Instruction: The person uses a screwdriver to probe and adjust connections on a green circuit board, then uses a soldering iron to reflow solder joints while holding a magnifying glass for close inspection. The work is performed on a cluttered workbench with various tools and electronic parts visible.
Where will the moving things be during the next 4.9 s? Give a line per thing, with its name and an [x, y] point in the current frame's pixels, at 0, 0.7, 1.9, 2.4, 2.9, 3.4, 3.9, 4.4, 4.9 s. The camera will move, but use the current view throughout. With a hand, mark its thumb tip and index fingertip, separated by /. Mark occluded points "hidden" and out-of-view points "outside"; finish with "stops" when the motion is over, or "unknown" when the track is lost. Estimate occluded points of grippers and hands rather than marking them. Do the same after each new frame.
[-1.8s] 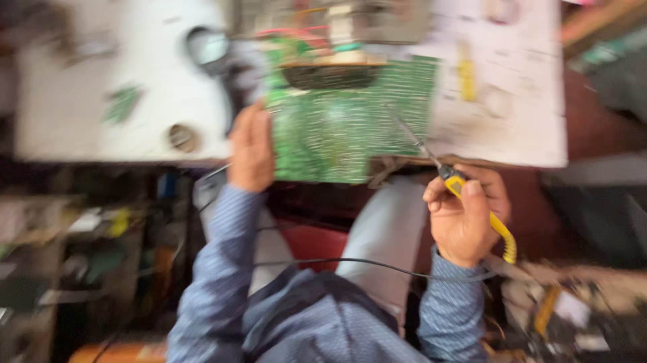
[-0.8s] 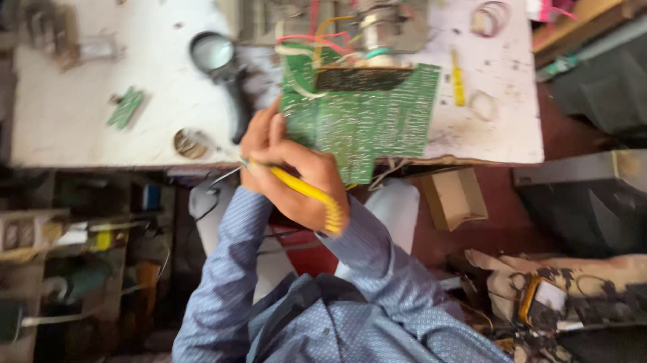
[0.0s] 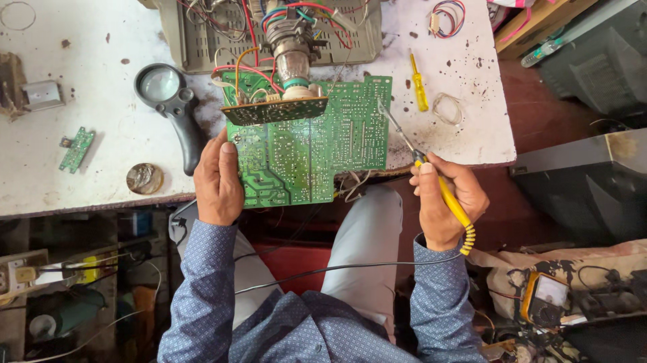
yellow-handled soldering iron: [429, 168] [425, 165] [431, 164] [428, 168] [427, 169] [426, 170] [457, 189] [453, 182] [425, 168]
right hand: [429, 166]/[430, 156] [424, 162]/[427, 152] [434, 159]/[433, 153] [433, 163]/[431, 158] [432, 166]/[430, 159] [435, 167]/[432, 162] [472, 191]/[461, 189] [468, 182]/[458, 181] [426, 166]/[429, 153]

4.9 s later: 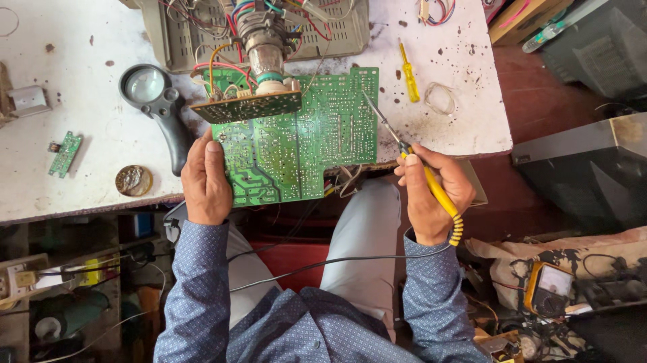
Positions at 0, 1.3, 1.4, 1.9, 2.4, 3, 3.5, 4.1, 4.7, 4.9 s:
yellow-handled soldering iron: [412, 160] [413, 161] [414, 162] [457, 183] [427, 177] [408, 172] stops
right hand: [413, 158]/[416, 145] [419, 155]/[417, 146] [419, 155]/[417, 147] [470, 181]/[457, 184] [436, 176]/[434, 167] [410, 171]/[413, 160] [413, 171]/[415, 162] [424, 166]/[419, 164] [416, 169]/[415, 161] [416, 169]/[416, 161]

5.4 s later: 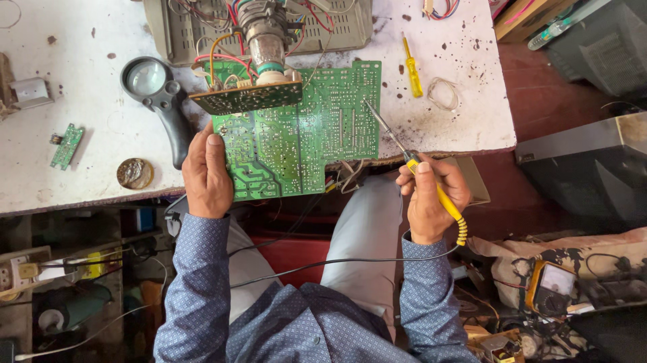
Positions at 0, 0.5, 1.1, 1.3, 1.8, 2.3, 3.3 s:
yellow-handled soldering iron: [416, 167] [415, 168] [458, 178] [462, 175] [230, 186] [178, 198] [415, 169]
large green circuit board: [293, 128] [292, 129] [293, 122] [296, 121] [315, 112] [291, 127] [300, 128]
left hand: [214, 137]/[220, 116] [213, 137]/[220, 117] [213, 131]/[220, 112] [216, 132]/[224, 112] [239, 134]/[237, 115] [195, 152]/[204, 135] [222, 136]/[227, 118]
right hand: [424, 165]/[422, 160] [426, 165]/[424, 161] [469, 176]/[458, 177] [475, 171]/[464, 172] [222, 186]/[222, 175] [163, 197]/[166, 185] [420, 168]/[422, 158]

